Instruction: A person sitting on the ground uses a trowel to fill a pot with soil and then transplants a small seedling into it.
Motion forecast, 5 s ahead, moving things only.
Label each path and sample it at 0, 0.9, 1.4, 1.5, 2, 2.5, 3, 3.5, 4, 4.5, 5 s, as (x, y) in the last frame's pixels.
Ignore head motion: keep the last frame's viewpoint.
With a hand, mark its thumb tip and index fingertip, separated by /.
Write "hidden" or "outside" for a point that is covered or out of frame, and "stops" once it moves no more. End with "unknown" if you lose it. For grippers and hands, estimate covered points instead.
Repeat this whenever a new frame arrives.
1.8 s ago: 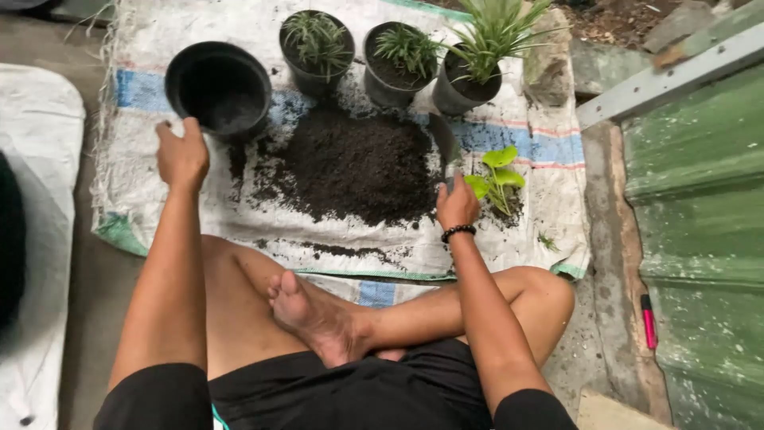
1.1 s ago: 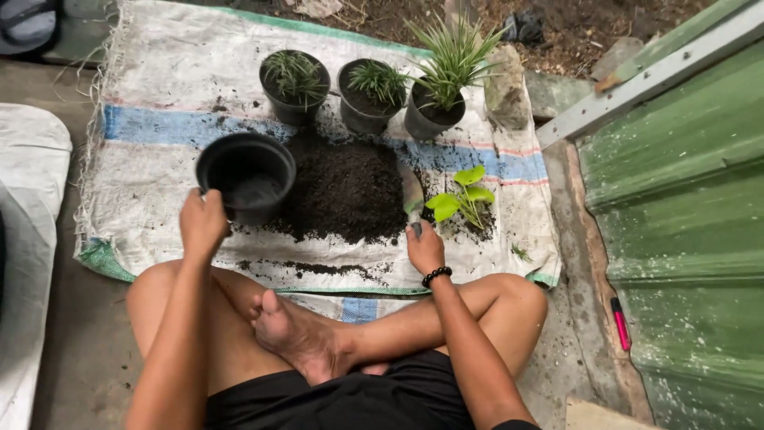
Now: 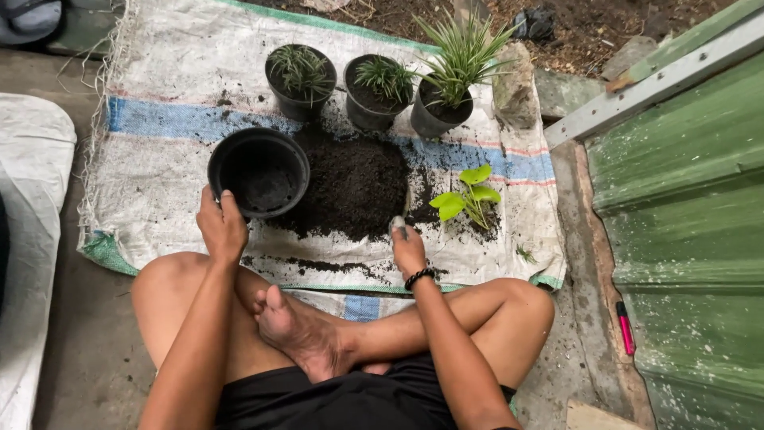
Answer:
wide black plastic pot: (259, 174) (278, 184) stops
metal garden trowel: (400, 213) (432, 200) (363, 181) (332, 185) (400, 170) (408, 231) (392, 222) (426, 209) (386, 179) (328, 176) (429, 176)
left hand: (226, 190)/(225, 182) (244, 192)/(234, 177) (230, 197)/(228, 180) (227, 196)/(229, 179) (229, 187)/(230, 173) stops
right hand: (395, 229)/(394, 229) (447, 211)/(449, 211) (392, 184)/(389, 187) (360, 187)/(361, 190) (412, 207)/(426, 193) (380, 261)/(404, 257) (397, 232)/(394, 234) (443, 222)/(441, 222) (421, 187)/(413, 191) (359, 217)/(355, 190) (430, 196)/(438, 195)

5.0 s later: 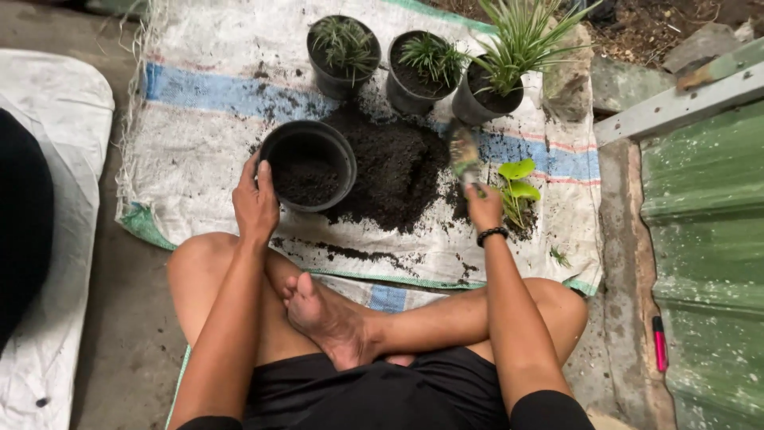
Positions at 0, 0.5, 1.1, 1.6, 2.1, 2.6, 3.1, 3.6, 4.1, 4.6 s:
metal garden trowel: (466, 162) (443, 179) (446, 163) (341, 155) (459, 209) (424, 201) (457, 183) (344, 160) (458, 214) (397, 203)
right hand: (464, 184)/(472, 183) (457, 193)/(459, 192) (476, 179)/(474, 173) (369, 189)/(364, 167) (456, 236)/(459, 236) (433, 215)/(429, 214) (486, 196)/(481, 200) (374, 178)/(376, 162) (470, 249)/(456, 245) (389, 214)/(392, 215)

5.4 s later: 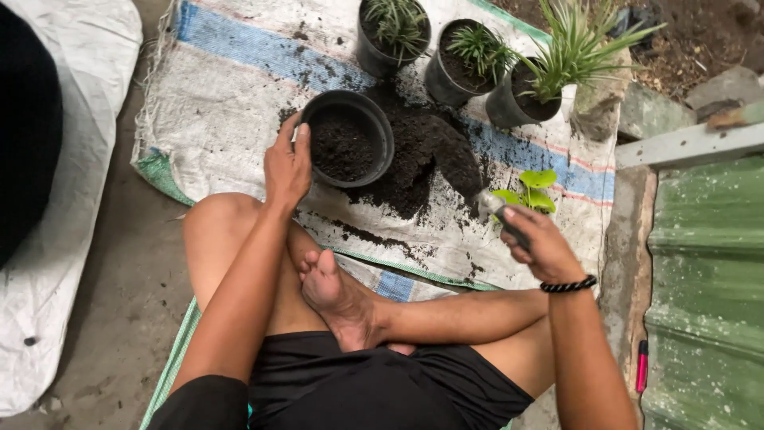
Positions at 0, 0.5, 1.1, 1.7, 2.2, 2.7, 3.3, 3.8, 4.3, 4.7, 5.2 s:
metal garden trowel: (475, 190) (394, 131) (494, 165) (455, 188) (480, 174) (397, 138) (493, 163) (430, 188) (480, 191) (460, 158) (420, 129)
right hand: (509, 210)/(498, 206) (420, 168)/(420, 146) (495, 188)/(499, 189) (476, 207)/(471, 204) (517, 192)/(508, 189) (425, 162)/(427, 149) (496, 191)/(503, 192) (443, 203)/(439, 202) (503, 209)/(498, 207) (499, 176)/(491, 169) (453, 161)/(453, 141)

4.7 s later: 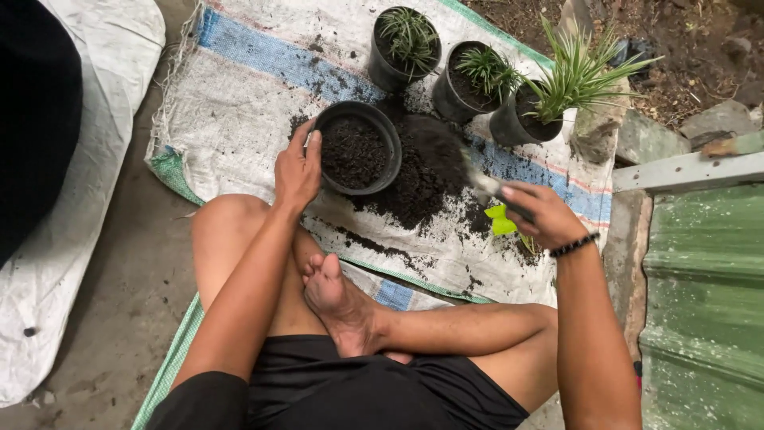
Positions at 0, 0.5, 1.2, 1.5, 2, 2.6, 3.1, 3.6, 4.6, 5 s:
metal garden trowel: (466, 171) (429, 141) (417, 204) (444, 206) (477, 194) (422, 140) (408, 178) (441, 241) (441, 201) (471, 198)
right hand: (504, 189)/(495, 183) (460, 173)/(461, 154) (419, 217)/(417, 220) (456, 226)/(449, 227) (508, 215)/(499, 212) (441, 180)/(445, 161) (441, 211)/(436, 201) (424, 268)/(429, 270) (450, 220)/(445, 220) (499, 219)/(491, 216)

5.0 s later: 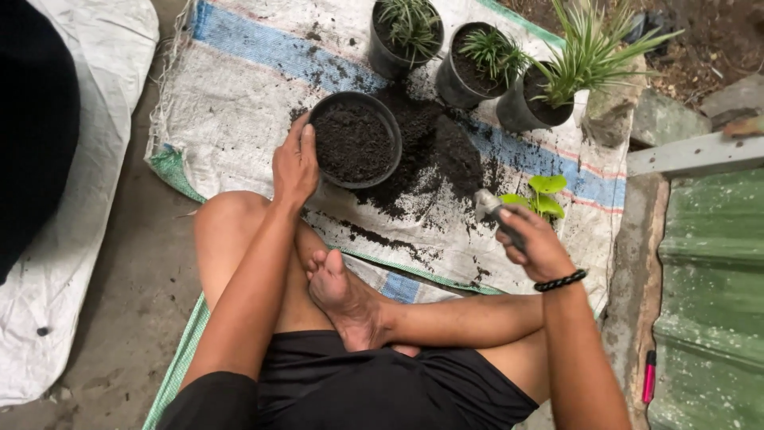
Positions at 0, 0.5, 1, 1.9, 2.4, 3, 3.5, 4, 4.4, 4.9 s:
metal garden trowel: (474, 186) (404, 149) (417, 144) (469, 141) (499, 150) (428, 183) (465, 188) (460, 164) (408, 156) (418, 129)
right hand: (503, 208)/(496, 205) (440, 159)/(437, 158) (452, 185)/(448, 172) (463, 180)/(474, 160) (491, 187)/(505, 170) (445, 203)/(439, 198) (493, 211)/(486, 203) (501, 183)/(487, 176) (449, 170)/(437, 164) (444, 169)/(442, 147)

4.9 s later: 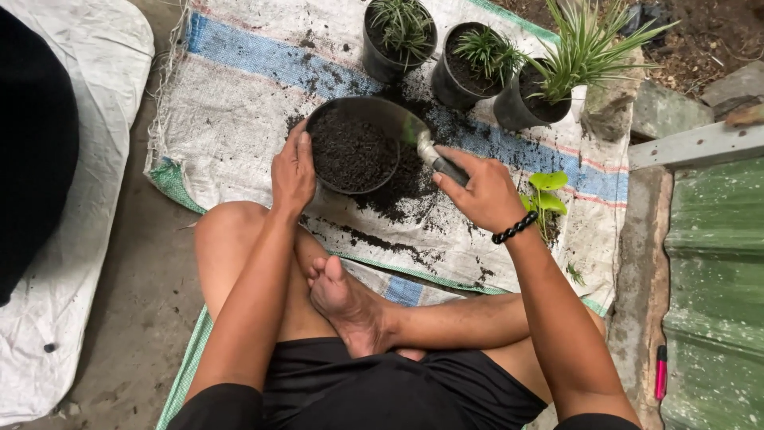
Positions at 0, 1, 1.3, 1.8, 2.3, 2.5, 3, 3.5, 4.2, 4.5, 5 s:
metal garden trowel: (415, 134) (445, 167) (445, 227) (405, 177) (456, 180) (473, 180) (444, 170) (388, 171) (410, 163) (381, 164) (376, 169)
right hand: (442, 174)/(440, 151) (467, 207)/(462, 197) (432, 256)/(440, 253) (402, 193)/(401, 195) (470, 205)/(464, 205) (492, 207)/(483, 204) (481, 201)/(471, 193) (413, 198)/(409, 186) (446, 202)/(431, 192) (415, 190)/(406, 184) (418, 191)/(406, 186)

